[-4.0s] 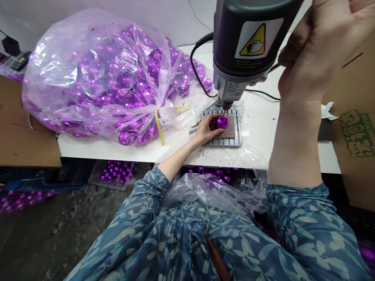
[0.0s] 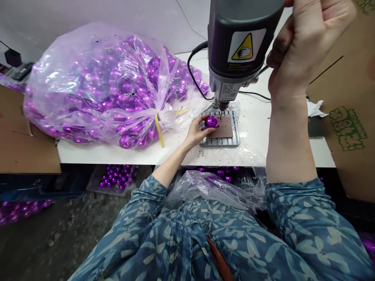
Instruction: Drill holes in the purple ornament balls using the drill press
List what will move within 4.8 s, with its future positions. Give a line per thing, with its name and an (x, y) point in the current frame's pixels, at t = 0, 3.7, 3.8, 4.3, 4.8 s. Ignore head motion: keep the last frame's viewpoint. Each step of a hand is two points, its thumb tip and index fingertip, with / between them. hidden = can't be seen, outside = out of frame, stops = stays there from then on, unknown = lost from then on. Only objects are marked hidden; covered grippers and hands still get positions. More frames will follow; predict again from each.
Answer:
purple ornament ball: hidden hidden (188, 95) (196, 117) (202, 122)

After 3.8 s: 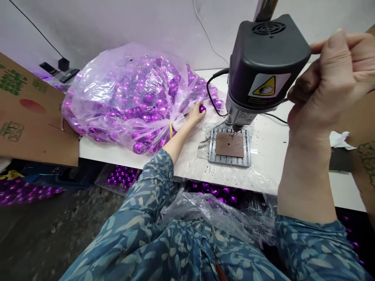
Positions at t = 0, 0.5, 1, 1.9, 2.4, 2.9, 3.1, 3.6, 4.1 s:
drill press feed lever: (285, 100) (285, 99) (284, 100) (283, 101) (283, 102) (280, 108) (277, 112) stops
purple ornament ball: (202, 109) (207, 132) (212, 138) (224, 136) (230, 142) stops
left hand: (203, 112)/(205, 106) (202, 126)/(206, 126) (216, 141)/(212, 129) (227, 140)/(223, 132) (234, 149)/(231, 136) stops
right hand: (337, 13)/(310, 53) (341, 16)/(311, 51) (332, 24)/(313, 54) (339, 27)/(318, 54) (339, 27)/(317, 55) (339, 50)/(301, 74) (329, 84)/(296, 89) (312, 124)/(290, 118) (319, 102)/(294, 103)

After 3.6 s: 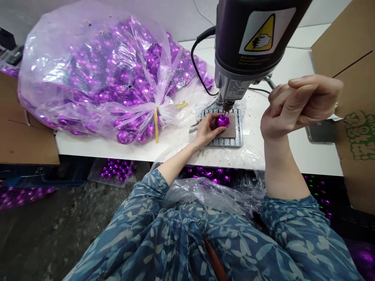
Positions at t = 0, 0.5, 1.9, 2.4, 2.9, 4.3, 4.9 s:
drill press feed lever: (271, 84) (273, 80) (289, 52) (289, 52) (288, 58) (280, 68) (271, 82)
purple ornament ball: hidden hidden hidden (202, 96) (192, 119) (223, 121) (223, 121)
right hand: (314, 86)/(288, 84) (327, 54)/(294, 64) outside outside outside outside/(324, 1) (325, 68)/(293, 73)

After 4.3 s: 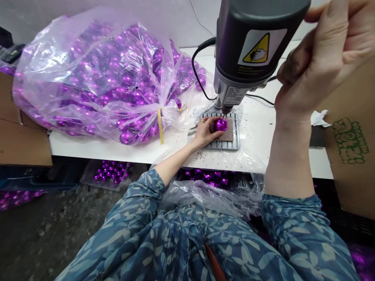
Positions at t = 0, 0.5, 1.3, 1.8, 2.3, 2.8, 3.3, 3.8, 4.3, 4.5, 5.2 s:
drill press feed lever: (274, 78) (266, 90) hidden hidden (277, 73) (275, 75) (274, 77) (275, 78) (268, 87) (267, 89) (264, 94)
purple ornament ball: (178, 104) (178, 104) (178, 104) (178, 104) (174, 97) (201, 112) (215, 122) (221, 125) stops
left hand: (223, 132)/(220, 119) (223, 133)/(220, 119) (223, 132)/(219, 119) (214, 179)/(216, 175) (187, 104)/(188, 103) (198, 103)/(201, 105) (217, 123)/(213, 115) (223, 132)/(220, 118) stops
right hand: outside/(310, 24) (312, 80)/(286, 83) unknown

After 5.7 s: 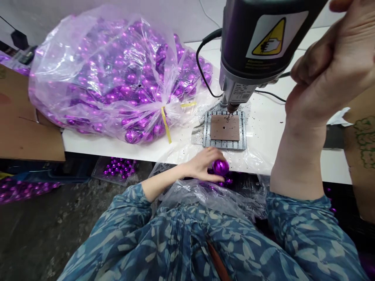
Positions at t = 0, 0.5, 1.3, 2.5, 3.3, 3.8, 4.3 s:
drill press feed lever: (286, 74) (287, 73) (286, 76) (281, 84) (283, 81) (287, 73) hidden
purple ornament ball: hidden (189, 87) (214, 122) (226, 124) (226, 124) hidden hidden
left hand: (223, 180)/(224, 165) (196, 96)/(198, 88) (216, 124)/(213, 115) (230, 132)/(225, 118) (229, 131)/(224, 117) (219, 169)/(218, 163) (193, 98)/(193, 94)
right hand: outside/(324, 11) outside/(331, 11) outside/(322, 24) (340, 65)/(304, 72) (348, 44)/(307, 54) outside/(325, 4) unknown

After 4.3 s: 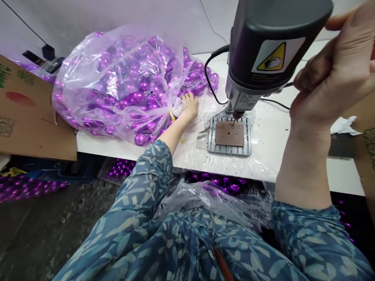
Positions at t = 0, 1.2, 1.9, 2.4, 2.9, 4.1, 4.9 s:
drill press feed lever: hidden (290, 89) (283, 97) (281, 101) (291, 83) (292, 81) (291, 84)
purple ornament ball: (188, 95) (231, 130) (231, 130) (231, 130) (229, 176) hidden hidden
purple ornament ball: hidden hidden hidden hidden hidden (190, 95) (213, 124)
left hand: (199, 105)/(199, 101) (232, 137)/(228, 123) (234, 137)/(229, 125) (233, 137)/(228, 125) (232, 185)/(235, 171) (201, 102)/(196, 95) (216, 121)/(216, 119)

